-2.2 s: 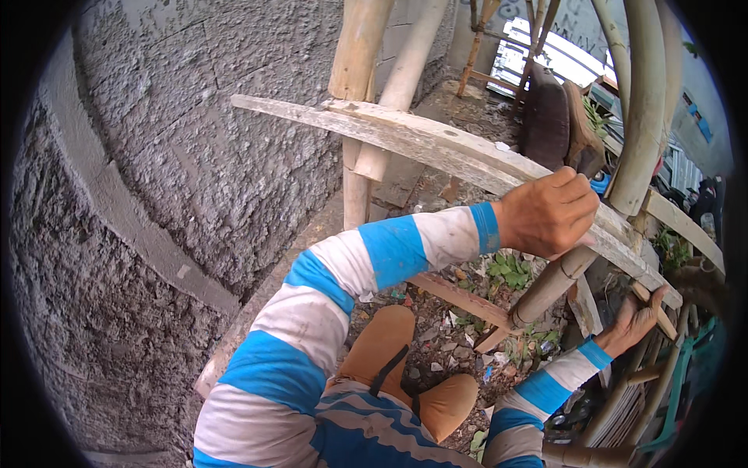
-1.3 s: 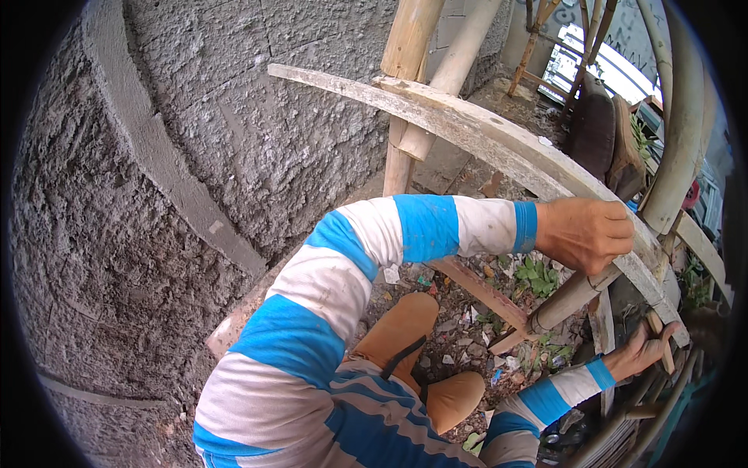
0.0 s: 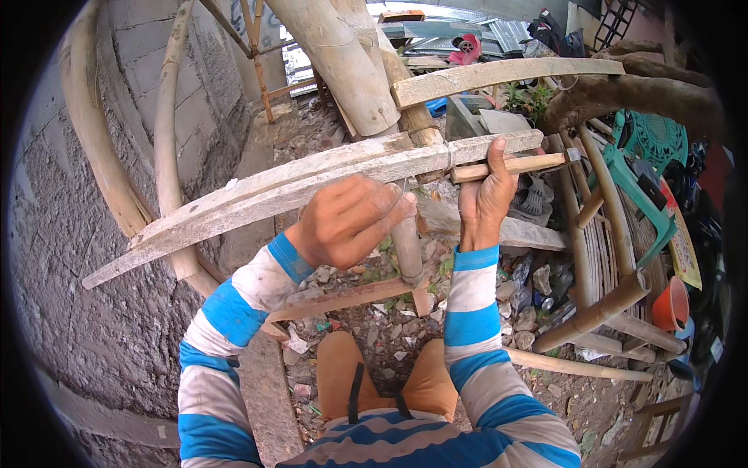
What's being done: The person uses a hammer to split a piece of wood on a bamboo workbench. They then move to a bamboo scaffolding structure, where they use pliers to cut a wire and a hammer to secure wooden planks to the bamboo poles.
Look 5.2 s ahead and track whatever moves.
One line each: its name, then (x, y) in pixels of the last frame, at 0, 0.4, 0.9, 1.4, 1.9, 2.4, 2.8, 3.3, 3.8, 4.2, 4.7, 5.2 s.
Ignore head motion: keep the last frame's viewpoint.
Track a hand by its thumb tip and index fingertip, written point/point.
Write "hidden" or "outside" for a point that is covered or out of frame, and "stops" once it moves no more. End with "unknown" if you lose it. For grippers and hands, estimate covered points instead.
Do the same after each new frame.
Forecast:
hatchet-style hammer with wooden handle: (532, 164) (533, 164) (538, 156) (495, 218) (558, 198) (543, 176) (551, 173) (569, 193) (454, 256) (431, 270) (426, 231) (462, 240)
left hand: (386, 224)/(410, 198) (392, 207)/(403, 188) (398, 193)/(406, 178) (401, 198)/(392, 193) (390, 193)/(398, 176) (387, 190)/(391, 176) (388, 190)/(390, 176) (395, 189)/(402, 174) (396, 187)/(401, 172) (401, 185)/(399, 176) (391, 190)/(394, 175) (398, 187)/(395, 167)
right hand: (499, 140)/(502, 135) (496, 141)/(503, 133) (500, 138)/(503, 148) (480, 242)/(470, 233) (557, 212)/(538, 207) (554, 189)/(536, 191) (563, 192)/(544, 188) (558, 214)/(554, 201) (426, 268)/(443, 244) (412, 260)/(418, 245) (413, 254)/(420, 233) (434, 247)/(450, 230)

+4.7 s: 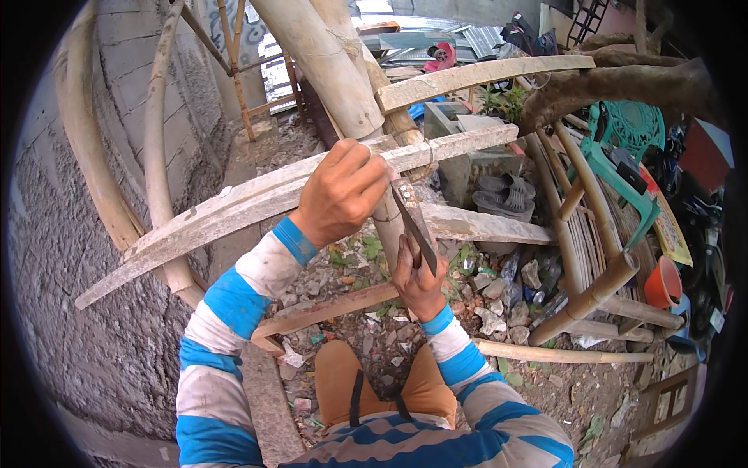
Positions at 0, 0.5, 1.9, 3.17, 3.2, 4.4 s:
hatchet-style hammer with wooden handle: (414, 229) (449, 234) (419, 231) (474, 329) (470, 341) (438, 251)
left hand: (378, 189)/(380, 174) (385, 186)/(381, 167) (337, 189)/(320, 170) (323, 187)/(318, 179) (322, 187)/(317, 180) (336, 182)/(332, 175)
right hand: (403, 253)/(407, 232) (423, 244)/(437, 225) (405, 240)/(405, 230) (422, 276)/(425, 272) (425, 285)/(428, 281) (434, 241)/(444, 220)

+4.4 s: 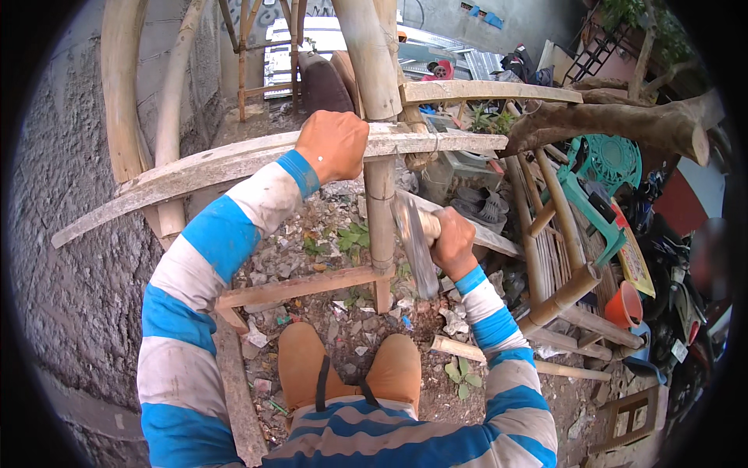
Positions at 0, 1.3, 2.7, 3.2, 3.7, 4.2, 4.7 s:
hatchet-style hammer with wooden handle: (424, 230) (419, 245) (416, 191) (422, 202) (409, 240) (421, 253) (431, 299)
right hand: (422, 222)/(433, 204) (424, 234)/(438, 221) (427, 209)/(438, 196) (420, 223)/(435, 214) (414, 235)/(426, 220) (417, 238)/(429, 227) (408, 250)/(422, 241)

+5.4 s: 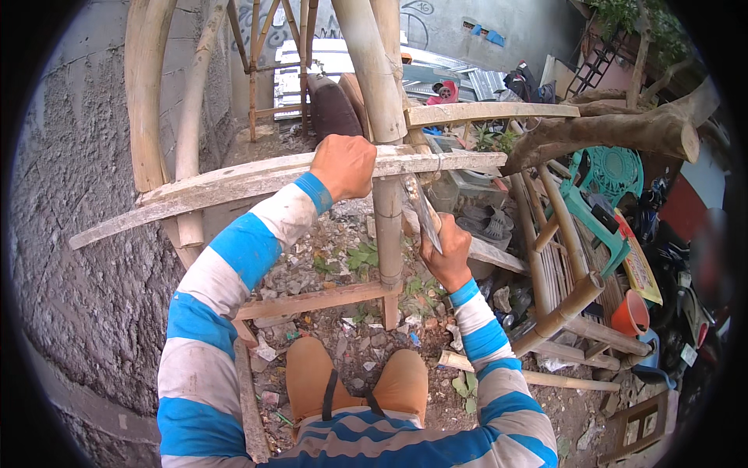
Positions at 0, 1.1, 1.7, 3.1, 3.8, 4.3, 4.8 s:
hatchet-style hammer with wooden handle: (427, 218) (465, 257) (462, 318) hidden (451, 352) (449, 353) (458, 355)
left hand: (356, 177)/(352, 170) (356, 178)/(349, 162) (331, 178)/(329, 153) (163, 78)/(140, 67) (158, 75)/(134, 64) (167, 68)/(136, 60) (167, 81)/(135, 76)
right hand: (421, 233)/(435, 223) (447, 265)/(449, 260) (454, 322)/(448, 335) (441, 340)/(435, 351) (448, 354)/(441, 364) (445, 353)/(439, 366) (458, 356)/(450, 378)

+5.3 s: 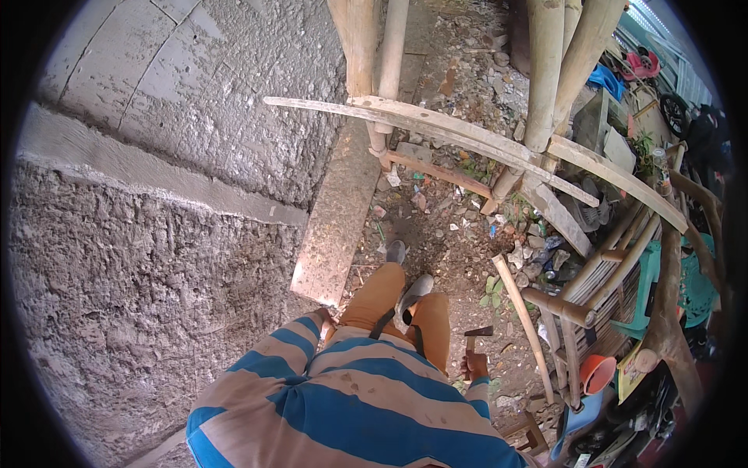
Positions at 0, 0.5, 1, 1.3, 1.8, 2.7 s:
hatchet-style hammer with wooden handle: (471, 344) (461, 372) (439, 383) (448, 385) (461, 388) (454, 426)
left hand: (337, 319)/(329, 311) (324, 312)/(314, 312) (303, 337)/(300, 336) (311, 367)/(306, 366) (314, 316)/(305, 317) (424, 320)/(416, 317)
right hand: (468, 347)/(465, 358) (451, 377)/(451, 386) (435, 390)/(432, 395) (423, 410)/(420, 415) (455, 391)/(451, 399) (444, 423)/(444, 425)

